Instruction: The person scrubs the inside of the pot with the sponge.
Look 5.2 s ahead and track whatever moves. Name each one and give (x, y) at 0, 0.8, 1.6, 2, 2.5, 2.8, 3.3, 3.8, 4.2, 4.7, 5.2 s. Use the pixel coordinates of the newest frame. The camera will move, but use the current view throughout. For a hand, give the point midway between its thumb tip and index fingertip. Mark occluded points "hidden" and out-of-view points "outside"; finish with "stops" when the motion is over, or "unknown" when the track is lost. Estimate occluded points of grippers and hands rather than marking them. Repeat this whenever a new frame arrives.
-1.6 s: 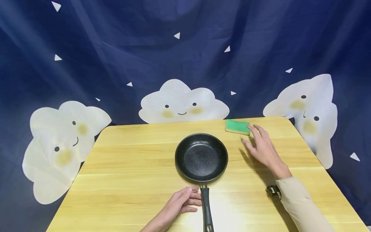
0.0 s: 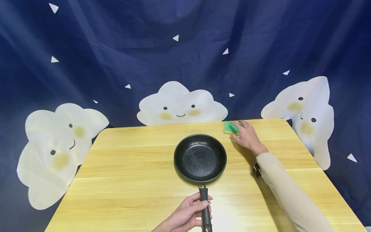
green and yellow sponge: (234, 128) (233, 129) (234, 130) (234, 130) (228, 133) (225, 135) (217, 139) (208, 147) (208, 154) (208, 160) (207, 163)
right hand: (231, 128) (232, 129) (233, 129) (233, 130) (227, 133) (222, 135) (215, 140) (206, 149) (206, 157) (208, 162) (206, 166)

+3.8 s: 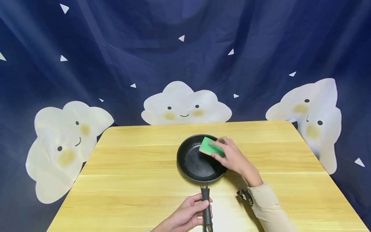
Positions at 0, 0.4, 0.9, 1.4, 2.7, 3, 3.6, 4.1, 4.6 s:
green and yellow sponge: (212, 148) (211, 155) (211, 160) (210, 163) (200, 171) (198, 171) (194, 169) (190, 165) (188, 163)
right hand: (210, 150) (209, 157) (211, 163) (209, 166) (199, 173) (197, 173) (191, 169) (187, 166) (184, 162)

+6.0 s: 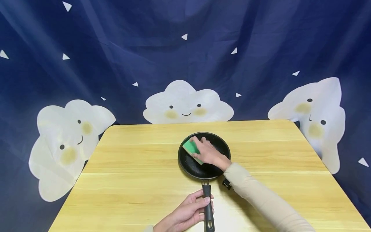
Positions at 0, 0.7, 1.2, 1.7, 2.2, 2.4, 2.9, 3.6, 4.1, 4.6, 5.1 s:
green and yellow sponge: (193, 151) (203, 147) (206, 149) (208, 155) (206, 160) (204, 162) (199, 165) (192, 164) (190, 161) (190, 155) (193, 151)
right hand: (190, 148) (201, 149) (205, 152) (207, 158) (205, 162) (203, 164) (197, 166) (188, 162) (186, 158) (186, 151) (190, 148)

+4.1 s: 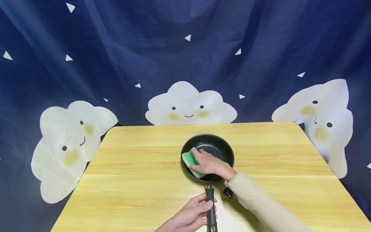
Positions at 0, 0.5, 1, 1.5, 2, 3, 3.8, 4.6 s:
green and yellow sponge: (192, 164) (193, 157) (196, 153) (202, 149) (210, 149) (212, 162) (206, 170) (199, 172)
right hand: (188, 160) (189, 153) (193, 150) (199, 151) (209, 150) (210, 164) (203, 172) (194, 171)

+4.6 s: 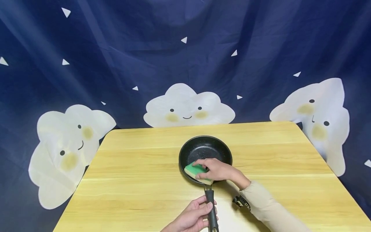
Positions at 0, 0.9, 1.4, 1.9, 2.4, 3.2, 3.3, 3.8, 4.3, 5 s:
green and yellow sponge: (198, 173) (190, 168) (189, 163) (190, 158) (192, 153) (200, 147) (201, 147) (207, 148) (209, 152) (209, 159)
right hand: (193, 173) (184, 164) (183, 158) (185, 153) (188, 149) (197, 148) (198, 148) (205, 149) (208, 154) (208, 161)

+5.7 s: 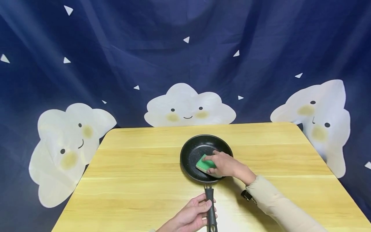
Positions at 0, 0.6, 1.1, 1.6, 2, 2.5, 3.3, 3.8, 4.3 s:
green and yellow sponge: (207, 165) (203, 168) (197, 170) (193, 169) (190, 165) (190, 161) (191, 155) (193, 151) (198, 147)
right hand: (205, 167) (198, 168) (192, 168) (188, 165) (185, 161) (184, 156) (186, 150) (191, 149) (195, 149)

